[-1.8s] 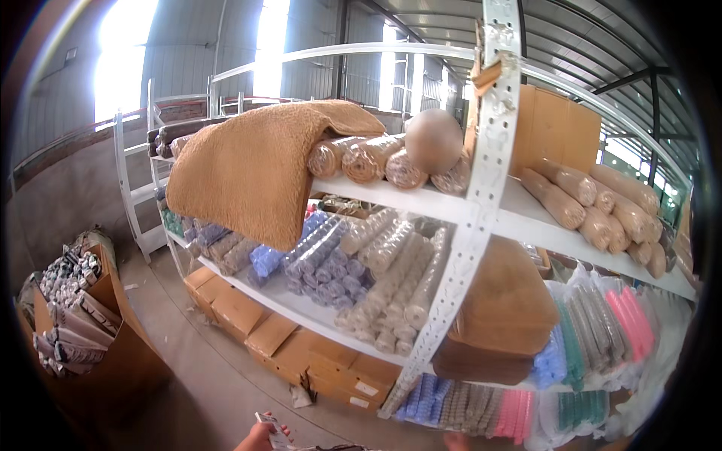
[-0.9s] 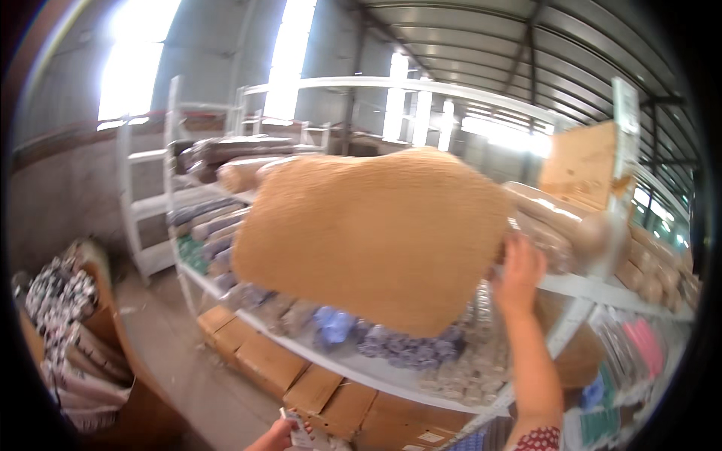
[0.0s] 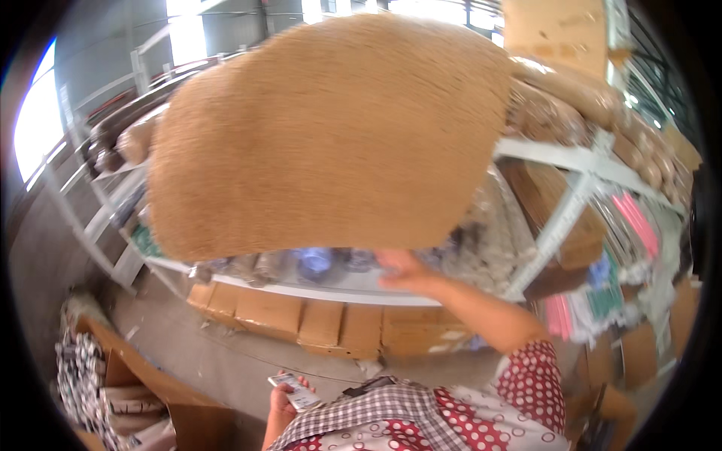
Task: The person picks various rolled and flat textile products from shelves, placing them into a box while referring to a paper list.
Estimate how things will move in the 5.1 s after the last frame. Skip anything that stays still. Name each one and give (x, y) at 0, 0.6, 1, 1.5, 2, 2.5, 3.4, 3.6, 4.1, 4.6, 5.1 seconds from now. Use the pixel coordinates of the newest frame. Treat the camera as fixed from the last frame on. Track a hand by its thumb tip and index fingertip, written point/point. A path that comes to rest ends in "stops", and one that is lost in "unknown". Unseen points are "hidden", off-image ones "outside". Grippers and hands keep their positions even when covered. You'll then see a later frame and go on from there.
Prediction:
stack of white paper slips: (296, 392) (253, 364) (240, 348) (243, 349) (253, 351) (307, 372) (432, 404) (480, 392) (583, 424) hidden hidden
stack of tan plush mats: (327, 141) (335, 152) (306, 184) outside outside (331, 145) (331, 145) (331, 145) hidden hidden hidden
left hand: (292, 392)/(284, 373) (251, 363)/(252, 347) (238, 348)/(246, 334) (239, 348)/(248, 334) (250, 348)/(258, 338) (307, 370)/(312, 352) (435, 403)/(444, 385) (483, 390)/(493, 377) (586, 423)/(592, 419) unknown
right hand: (381, 279)/(377, 262) (355, 227)/(340, 207) (259, 297)/(276, 261) unknown

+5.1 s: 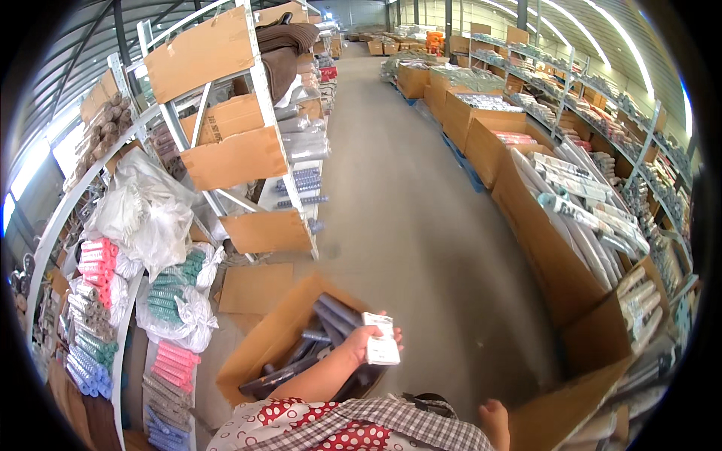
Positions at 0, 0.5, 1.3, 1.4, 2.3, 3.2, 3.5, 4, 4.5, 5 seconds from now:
stack of white paper slips: (380, 339) (401, 260) (400, 134) (392, 132) (309, 111) (303, 107) (305, 100) (309, 108) (300, 89) (330, 105)
tan plush mat with white backing: hidden (307, 114) (307, 114) (307, 114) (307, 114) (307, 114) (307, 114) (307, 114) (306, 99) (315, 114)
left hand: (381, 337)/(387, 314) (402, 256)/(395, 246) (401, 131)/(401, 130) (393, 130)/(391, 130) (309, 109)/(305, 111) (302, 105)/(297, 108) (305, 98)/(301, 101) (308, 107)/(304, 109) (300, 87)/(296, 89) (330, 104)/(328, 107)
right hand: (481, 409)/(489, 402) (500, 257)/(500, 251) (480, 203)/(480, 205) (472, 189)/(472, 190) (383, 124)/(383, 125) (290, 101)/(285, 100) (276, 78)/(273, 74) (297, 95)/(289, 95) (308, 93)/(298, 88) (311, 96)/(307, 97)

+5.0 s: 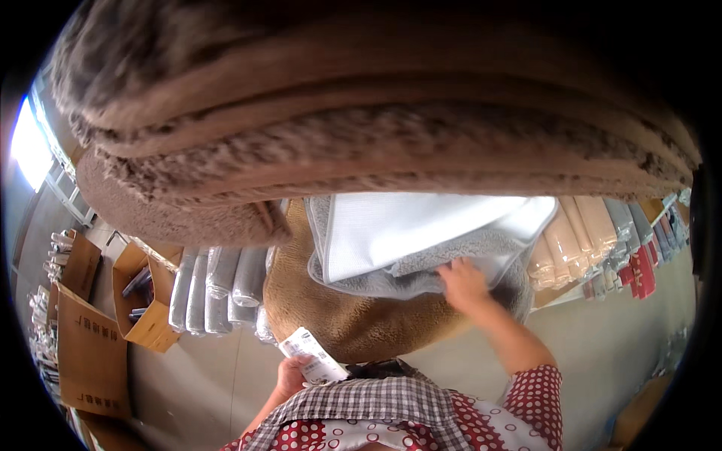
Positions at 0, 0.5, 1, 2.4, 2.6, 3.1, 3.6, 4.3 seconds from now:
stack of white paper slips: (312, 356) (313, 349) (148, 410) (172, 446) outside outside (128, 430) (96, 348)
gray mats with white backing: (426, 242) (426, 224) (453, 208) (453, 208) (453, 208) (453, 208) (453, 208) hidden
tan plush mat with white backing: (355, 310) (358, 303) (285, 313) (274, 341) (259, 351) (139, 370) (110, 333) (82, 276)
left hand: (307, 358)/(314, 350) (308, 348)/(313, 333) (158, 408)/(164, 397) (167, 445)/(167, 437) outside/(172, 443) outside (129, 431)/(126, 427) (95, 350)/(94, 346)
right hand: (448, 284)/(444, 271) (403, 248)/(378, 235) (406, 246)/(395, 212) (347, 374)/(350, 355) (293, 410)/(292, 393) (124, 401)/(116, 390) (74, 304)/(71, 296) (61, 287)/(63, 278)

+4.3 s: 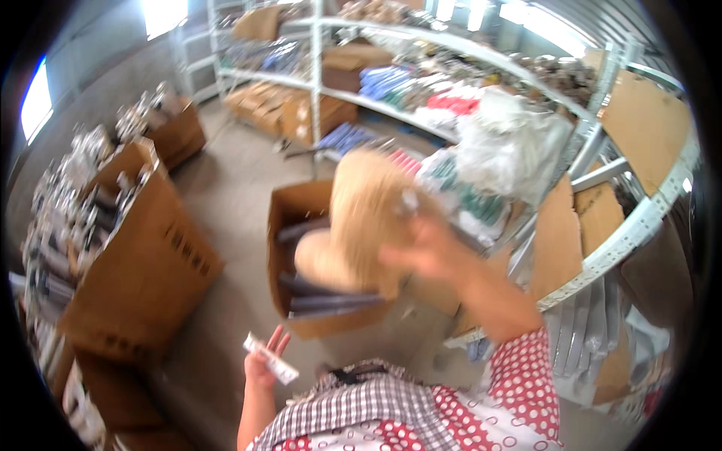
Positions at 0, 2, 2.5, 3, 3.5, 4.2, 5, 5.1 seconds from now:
stack of white paper slips: (271, 359) (197, 213) (258, 348) (258, 333) (268, 325) (285, 275) (250, 256) (248, 253)
tan plush mat with white backing: (367, 225) (318, 171) (351, 327) (346, 294) (312, 255) stops
left hand: (264, 361)/(264, 352) (188, 214)/(188, 198) (254, 343)/(260, 339) (253, 330)/(263, 327) (263, 323)/(270, 317) (278, 274)/(285, 267) (242, 242)/(254, 246) (242, 241)/(253, 245)
right hand: (382, 255)/(370, 219) (442, 128)/(443, 125) (436, 323)/(437, 325) (403, 217)/(405, 218) (340, 297)/(346, 296) (308, 258)/(306, 257) (262, 252)/(272, 247) (256, 251)/(259, 247)

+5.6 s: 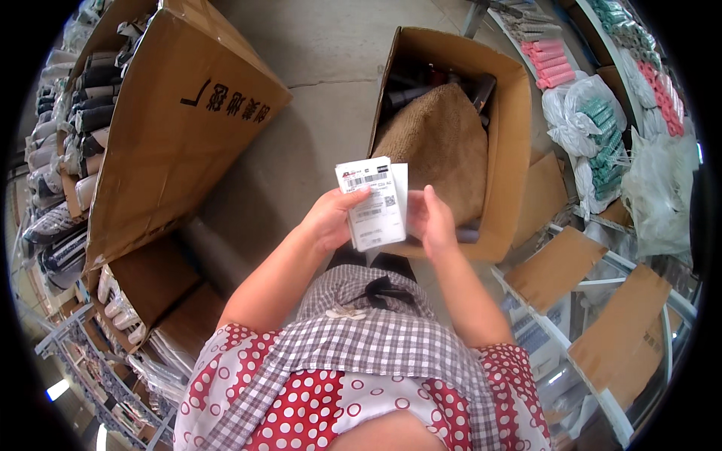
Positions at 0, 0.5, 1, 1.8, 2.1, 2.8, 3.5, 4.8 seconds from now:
stack of white paper slips: (372, 203) (341, 229) (368, 223) (206, 144) (232, 88) outside outside outside
tan plush mat with white backing: (438, 147) (442, 151) (506, 156) (472, 172) (458, 164) hidden hidden (472, 113)
left hand: (367, 188)/(380, 187) (337, 224)/(347, 211) (367, 221)/(379, 209) (197, 141)/(216, 128) (223, 84)/(241, 75) outside outside unknown
right hand: (430, 188)/(406, 194) (402, 156)/(418, 154) (519, 203)/(521, 195) (430, 218)/(441, 212) (402, 204)/(408, 205) outside unknown

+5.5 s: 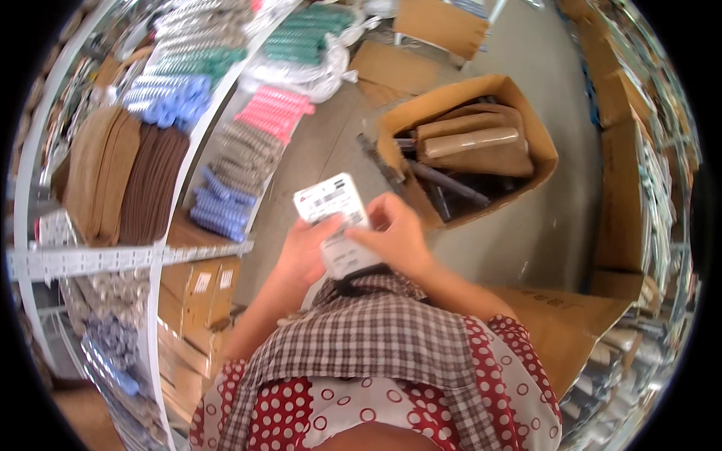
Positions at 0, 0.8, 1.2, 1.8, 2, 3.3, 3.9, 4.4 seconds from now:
stack of white paper slips: (337, 225) (298, 248) (289, 249) (207, 339) (195, 358) (261, 250) (275, 243) (240, 271)
plastic-wrapped tan rolled mat: hidden hidden hidden hidden hidden (523, 160) (482, 158) (482, 158)
left hand: (337, 220)/(342, 204) (280, 237)/(292, 224) (277, 239)/(286, 228) (195, 340)/(199, 328) (187, 360)/(187, 350) (248, 240)/(263, 234) (269, 237)/(276, 220) (223, 268)/(231, 251)
right hand: (350, 233)/(370, 219) (315, 241)/(315, 210) (315, 236)/(304, 237) (88, 321)/(66, 316) unknown

